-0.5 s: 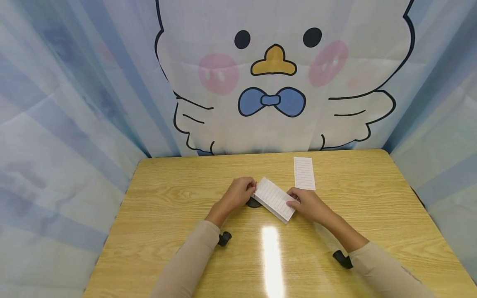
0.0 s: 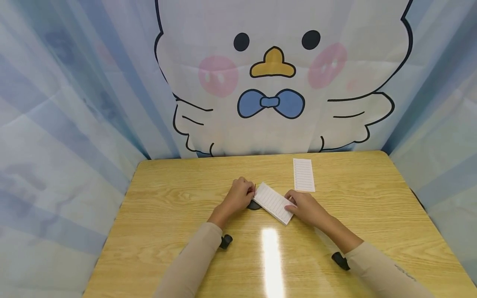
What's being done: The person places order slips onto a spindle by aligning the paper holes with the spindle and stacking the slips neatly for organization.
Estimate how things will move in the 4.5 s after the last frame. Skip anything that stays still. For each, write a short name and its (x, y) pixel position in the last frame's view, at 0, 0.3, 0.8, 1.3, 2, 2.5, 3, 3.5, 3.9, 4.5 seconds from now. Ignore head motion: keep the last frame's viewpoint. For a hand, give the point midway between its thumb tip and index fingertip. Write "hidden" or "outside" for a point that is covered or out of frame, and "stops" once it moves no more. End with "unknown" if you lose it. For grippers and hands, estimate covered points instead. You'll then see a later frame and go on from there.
right hand: (285, 202) (285, 204) (288, 204) (305, 186) (309, 182) (310, 182) (311, 182) (310, 180) (312, 177) (317, 172)

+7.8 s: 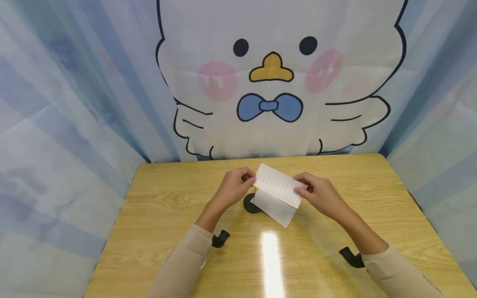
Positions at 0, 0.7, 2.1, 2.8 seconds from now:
white lined order slip: (280, 185) (280, 188) (275, 200) (275, 204)
left hand: (257, 179) (257, 182) (258, 190) (257, 195)
right hand: (294, 185) (294, 188) (288, 201) (286, 205)

